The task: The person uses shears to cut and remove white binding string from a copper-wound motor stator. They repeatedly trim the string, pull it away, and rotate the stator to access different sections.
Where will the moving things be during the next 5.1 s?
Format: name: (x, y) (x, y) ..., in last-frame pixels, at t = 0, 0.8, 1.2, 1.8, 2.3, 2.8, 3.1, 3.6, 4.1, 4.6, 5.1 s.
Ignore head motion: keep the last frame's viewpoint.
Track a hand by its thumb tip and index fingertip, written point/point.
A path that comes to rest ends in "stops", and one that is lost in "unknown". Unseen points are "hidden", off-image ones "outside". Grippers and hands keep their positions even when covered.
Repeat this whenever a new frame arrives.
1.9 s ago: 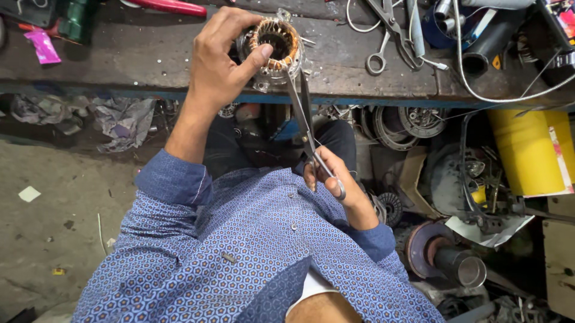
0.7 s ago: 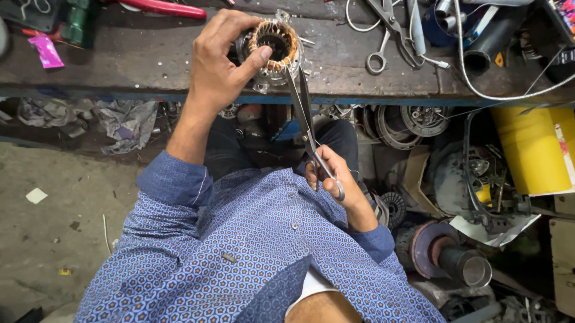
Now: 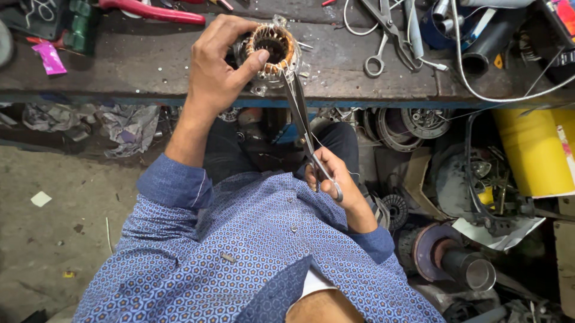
copper-wound motor stator: (271, 53) (273, 53) (275, 53) (282, 53) (285, 55) (288, 54) (294, 54) (309, 49) (316, 53) stops
large metal shears: (307, 142) (303, 145) (304, 145) (307, 144) (315, 132) (317, 134) (321, 130) (321, 133) (320, 135) (336, 140) (326, 142)
white binding string: (289, 75) (284, 75) (285, 73) (297, 71) (300, 68) (311, 68) (316, 64) (341, 154) (341, 154) (319, 90) (321, 83)
left hand: (268, 52)/(257, 28) (278, 68)/(259, 31) (279, 72)/(261, 30) (287, 80)/(261, 35) (289, 83)/(264, 39) (290, 93)/(269, 21) (291, 98)/(281, 26) (301, 84)/(278, 17) (295, 43)/(297, 30) (313, 42)/(308, 36) (315, 39)/(313, 32)
right hand: (329, 189)/(313, 166) (325, 192)/(310, 169) (327, 191)/(311, 169) (331, 189)/(312, 169) (336, 178)/(320, 161) (361, 178)/(305, 160) (358, 176)/(308, 152) (348, 181)/(306, 153) (336, 180)/(311, 158) (349, 182)/(324, 165) (338, 186)/(313, 163)

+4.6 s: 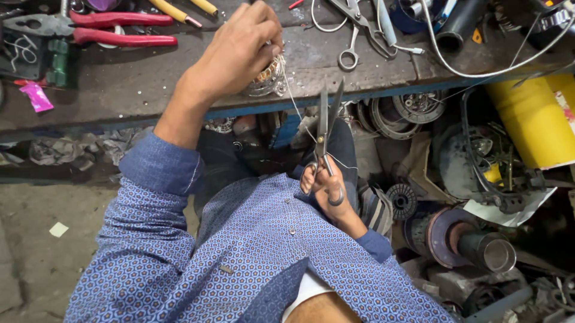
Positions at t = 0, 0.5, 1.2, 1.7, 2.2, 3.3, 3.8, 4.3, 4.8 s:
copper-wound motor stator: (264, 74) (264, 74) (264, 74) (264, 74) (264, 74) (264, 74) (252, 72) stops
large metal shears: (321, 141) (311, 145) (311, 145) (312, 144) (311, 144) (311, 147) (310, 153) (305, 154) (301, 154)
white binding string: (292, 97) (292, 89) (290, 88) (293, 84) (291, 89) (276, 112) (276, 112) (276, 112) (278, 89)
left hand: (277, 52)/(271, 47) (277, 49)/(274, 43) (260, 38)/(259, 31) (264, 44)/(262, 28) (271, 53)/(269, 49) unknown
right hand: (339, 180)/(315, 167) (329, 186)/(304, 167) (326, 185)/(304, 167) (326, 185)/(308, 171) (323, 186)/(308, 172) (318, 188)/(311, 174) (323, 201)/(311, 175) (334, 199)/(309, 176) (330, 194)/(308, 178)

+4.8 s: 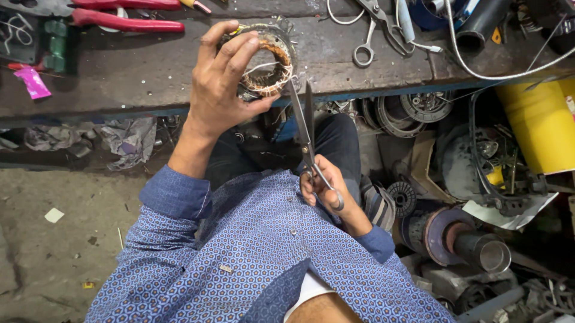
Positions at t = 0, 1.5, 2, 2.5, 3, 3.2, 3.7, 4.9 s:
large metal shears: (306, 150) (309, 133) (360, 110) (363, 107) (348, 132) (347, 135) (327, 168) (331, 163)
white binding string: (286, 81) (294, 69) (330, 66) (334, 65) (318, 73) (318, 81) (281, 86) (292, 93)
left hand: (275, 92)/(257, 40) (275, 93)/(256, 41) (273, 94)/(268, 48) (272, 93)/(267, 49) (266, 84)/(252, 34) (257, 92)/(253, 41) (250, 116)/(233, 104) (286, 93)/(288, 82)
right hand: (335, 193)/(312, 174) (342, 177)/(303, 148) (375, 166)/(341, 133) (386, 160)/(344, 140) (380, 186)/(324, 154) (372, 187)/(325, 159) (314, 208)/(337, 178) (315, 194)/(337, 176)

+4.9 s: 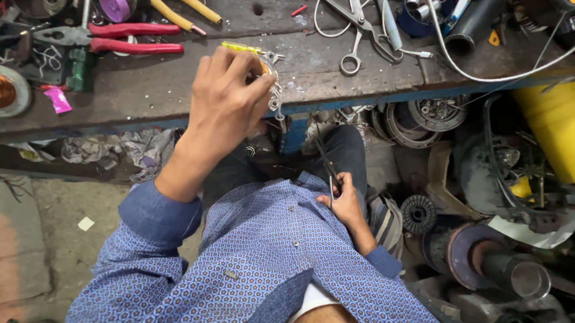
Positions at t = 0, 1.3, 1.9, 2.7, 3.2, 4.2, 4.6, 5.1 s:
copper-wound motor stator: (265, 83) (265, 83) (265, 83) (265, 83) (265, 83) (259, 93) stops
large metal shears: (330, 168) (322, 170) (319, 169) (320, 168) (322, 168) (313, 171) (307, 169) (307, 167)
white binding string: (276, 95) (277, 90) (275, 90) (259, 57) (205, 61) (127, 126) stops
left hand: (267, 94)/(267, 83) (258, 79)/(265, 70) (257, 79)/(261, 77) (229, 9)/(229, 11) (126, 67)/(111, 59) (262, 121)/(244, 67) stops
right hand: (314, 198)/(336, 181) (311, 200)/(335, 182) (310, 200)/(333, 181) (312, 198)/(334, 180) (313, 197)/(335, 181) (347, 217)/(317, 196) (342, 204)/(308, 190) (341, 204)/(313, 190)

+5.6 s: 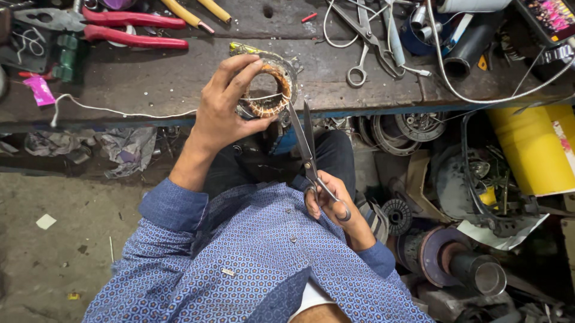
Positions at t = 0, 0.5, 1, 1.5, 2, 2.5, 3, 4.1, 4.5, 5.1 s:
copper-wound motor stator: (267, 88) (266, 88) (265, 89) (265, 90) (265, 91) (264, 89) (267, 87) (261, 74) (239, 67) (240, 73)
large metal shears: (309, 166) (308, 155) (309, 162) (314, 159) (305, 158) (371, 134) (387, 143) (394, 130) (379, 187) (356, 67)
white binding string: (130, 115) (130, 115) (130, 115) (130, 115) (130, 115) (327, 82) (341, 88) (345, 67) (301, 100) (301, 100)
left hand: (271, 116)/(261, 64) (270, 116)/(262, 63) (268, 116)/(262, 65) (266, 116)/(261, 65) (266, 117)/(260, 66) (268, 115)/(256, 63) (271, 112)/(258, 63) (271, 92)/(258, 85) (246, 86)/(239, 78) (254, 95)/(242, 73)
right hand: (341, 204)/(317, 190) (340, 190)/(311, 181) (344, 200)/(316, 186) (321, 212)/(323, 180) (318, 206)/(309, 178) (392, 188)/(350, 147) (407, 195)/(364, 165) (431, 176)/(376, 165) (368, 191)/(374, 187) (352, 105)/(380, 79)

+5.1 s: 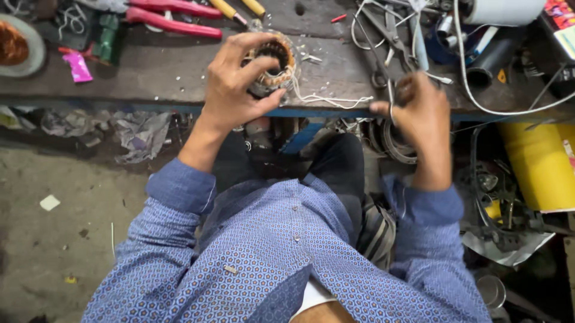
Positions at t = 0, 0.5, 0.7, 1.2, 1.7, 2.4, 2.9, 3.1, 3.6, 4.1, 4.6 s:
copper-wound motor stator: (270, 63) (275, 63) (273, 63) (271, 60) (269, 59) (273, 61) (282, 80) (297, 75) hidden hidden hidden
large metal shears: (382, 70) (377, 47) stops
white binding string: (325, 100) (325, 100) (299, 85) (312, 78) (325, 108) (344, 117) (327, 144) (327, 144) (327, 144) (327, 144) (337, 114)
left hand: (280, 87)/(272, 63) (281, 86)/(277, 58) (282, 84)/(275, 60) (277, 84)/(269, 53) (276, 82)/(261, 45) (277, 85)/(260, 44) (281, 99)/(277, 65) (295, 98)/(299, 80) (307, 79)/(304, 74) (301, 90)/(315, 70) (316, 65)/(323, 45)
right hand: (373, 108)/(404, 86) (326, 94)/(341, 74) (295, 89)/(302, 76) (335, 86)/(335, 88) (381, 146)/(374, 137) (399, 173)/(427, 159) (384, 209)/(398, 200) (364, 181)/(378, 171) (327, 181)/(335, 167) (318, 166)/(324, 158) (320, 184)/(320, 184)

